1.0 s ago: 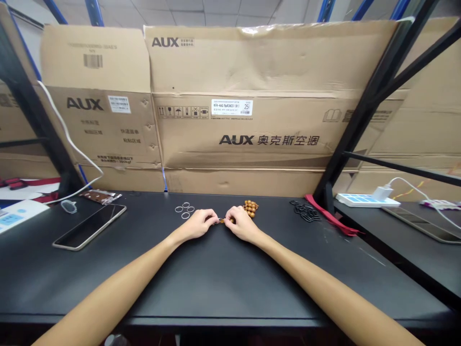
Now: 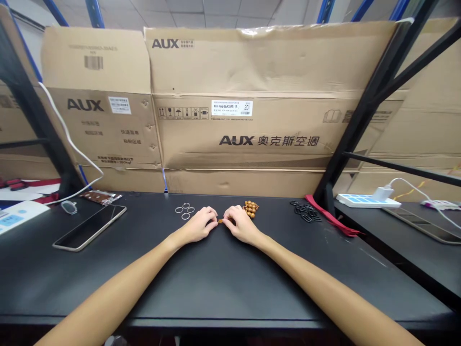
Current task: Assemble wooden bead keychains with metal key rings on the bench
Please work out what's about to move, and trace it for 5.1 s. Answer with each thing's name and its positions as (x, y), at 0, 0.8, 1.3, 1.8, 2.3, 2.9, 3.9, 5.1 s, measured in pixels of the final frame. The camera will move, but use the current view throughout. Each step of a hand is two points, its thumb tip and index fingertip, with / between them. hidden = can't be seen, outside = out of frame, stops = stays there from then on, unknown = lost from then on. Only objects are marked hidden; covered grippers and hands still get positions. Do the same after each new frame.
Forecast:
wooden bead charm: (220, 221) (219, 222) (221, 221) (225, 219) (222, 197) stops
wooden bead charm: (251, 214) (251, 214) (251, 214) (251, 214) (251, 214) (251, 214) hidden (230, 222)
wooden bead charm: (250, 210) (250, 210) (250, 210) (250, 210) (250, 210) (250, 210) (250, 210) (227, 216)
metal key ring: hidden hidden hidden (218, 221) (213, 198) stops
metal key ring: (191, 210) (191, 210) (191, 210) (191, 210) (191, 210) (191, 210) hidden (215, 220)
left hand: (218, 222)/(217, 226) (219, 223)/(218, 227) (220, 222)/(219, 226) (219, 224)/(217, 225) (221, 226)/(220, 216) (221, 226)/(219, 216) (220, 225)/(218, 218) (216, 220)/(215, 223)
right hand: (224, 219)/(226, 223) (223, 220)/(225, 223) (225, 218)/(226, 222) (227, 215)/(229, 217) (223, 223)/(221, 216) (223, 223)/(222, 215) (239, 221)/(229, 217) (232, 224)/(224, 219)

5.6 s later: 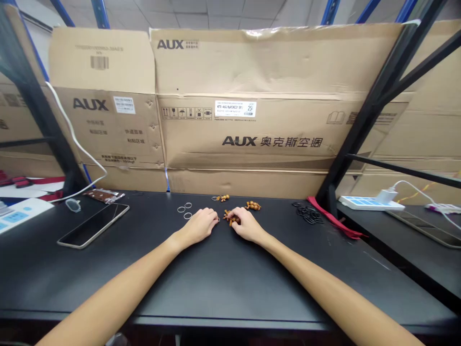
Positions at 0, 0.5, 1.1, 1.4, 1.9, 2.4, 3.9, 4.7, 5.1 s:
right hand: (236, 223)/(228, 220) (234, 215)/(228, 211) (230, 217)/(227, 215) (228, 221)/(226, 218) (226, 223)/(226, 220) (226, 221)/(226, 219) (225, 222)/(223, 221) (226, 221)/(224, 221) (228, 220)/(226, 219)

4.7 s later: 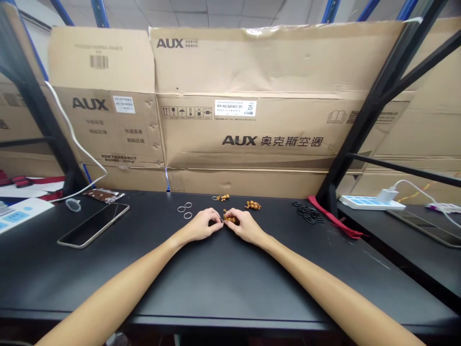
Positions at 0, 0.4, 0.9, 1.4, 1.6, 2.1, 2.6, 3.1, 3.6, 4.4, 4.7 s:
wooden bead charm: (230, 220) (231, 218) (231, 219) (231, 219) (231, 219) (231, 218) (223, 218) (220, 214) (224, 202) stops
wooden bead charm: hidden hidden hidden hidden hidden hidden (230, 207) (238, 204) (242, 205) stops
metal key ring: (222, 221) (223, 221) (222, 222) (222, 222) (222, 221) (222, 221) (218, 220) (218, 209) (217, 199) stops
left hand: (223, 224)/(221, 228) (222, 223)/(221, 227) (222, 223)/(221, 227) (222, 222)/(221, 227) (223, 223)/(221, 227) (222, 222)/(222, 227) (220, 223)/(217, 226) (221, 223)/(216, 226) (223, 226)/(222, 216) (223, 225)/(222, 215) (221, 224)/(216, 215)
right hand: (226, 221)/(225, 221) (228, 219)/(226, 218) (228, 220)/(226, 219) (227, 220)/(225, 220) (228, 219)/(226, 219) (228, 218)/(227, 218) (228, 220)/(230, 216) (227, 220)/(229, 211) (226, 223)/(222, 218) (225, 224)/(223, 214) (226, 222)/(225, 213)

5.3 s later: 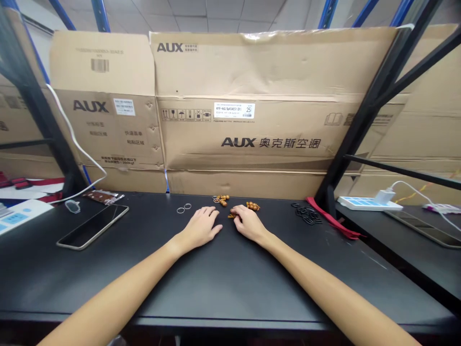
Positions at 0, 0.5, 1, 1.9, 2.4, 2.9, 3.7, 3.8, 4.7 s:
wooden bead charm: (233, 216) (230, 219) (229, 221) (226, 220) stops
metal key ring: (202, 218) (215, 219) (216, 219) (221, 222) stops
left hand: (221, 226)/(220, 214) (215, 221)/(215, 221) (216, 218)/(215, 222) (221, 224)/(222, 226) (221, 222)/(222, 228) (221, 221)/(222, 227) (220, 216)/(217, 226) (220, 216)/(217, 226) (222, 223)/(220, 229)
right hand: (238, 216)/(230, 214) (234, 219)/(227, 216) (231, 221)/(226, 221) stops

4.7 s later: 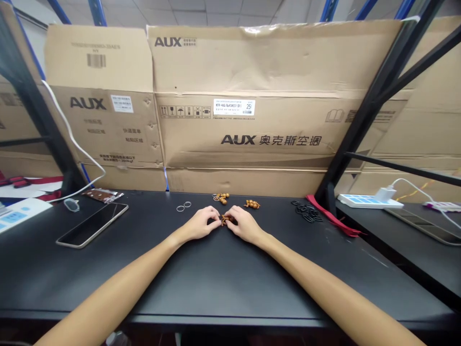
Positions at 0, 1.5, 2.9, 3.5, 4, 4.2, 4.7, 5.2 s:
wooden bead charm: (224, 220) (224, 220) (226, 218) (225, 218) (222, 208) (225, 204) stops
metal key ring: (220, 219) (220, 220) (222, 219) (221, 219) (217, 207) (218, 202) stops
left hand: (222, 221)/(220, 227) (222, 223)/(219, 227) (222, 222)/(220, 226) (222, 222)/(220, 227) (220, 222)/(220, 216) (218, 221)/(218, 212) (219, 221)/(219, 212) (216, 218)/(212, 209)

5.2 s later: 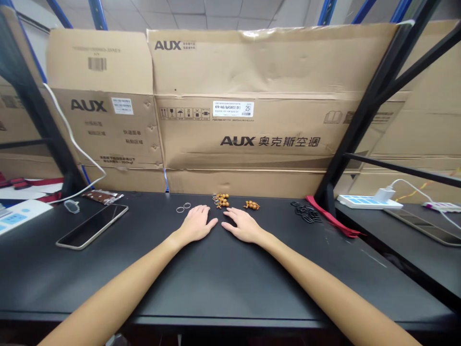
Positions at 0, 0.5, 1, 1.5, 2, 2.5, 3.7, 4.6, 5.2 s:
wooden bead charm: (253, 206) (248, 206) (229, 218) (228, 219) (227, 219) (229, 219) (229, 218) (229, 219) (226, 222)
metal key ring: (187, 205) (197, 209) (208, 214) (219, 219) stops
left hand: (216, 219)/(211, 210) (218, 222)/(216, 213) (220, 225)/(221, 218) (218, 223)/(219, 221) (219, 223)/(218, 225) (220, 224)/(217, 227) (222, 223)/(220, 222) (223, 225)/(222, 221) (222, 225)/(216, 221)
right hand: (223, 224)/(223, 214) (248, 211)/(246, 207) (232, 219)/(227, 218) (232, 222)/(226, 217) (232, 222)/(226, 218) (231, 222)/(228, 219) (229, 219)/(224, 218) (226, 221)/(222, 222) (225, 226)/(219, 223)

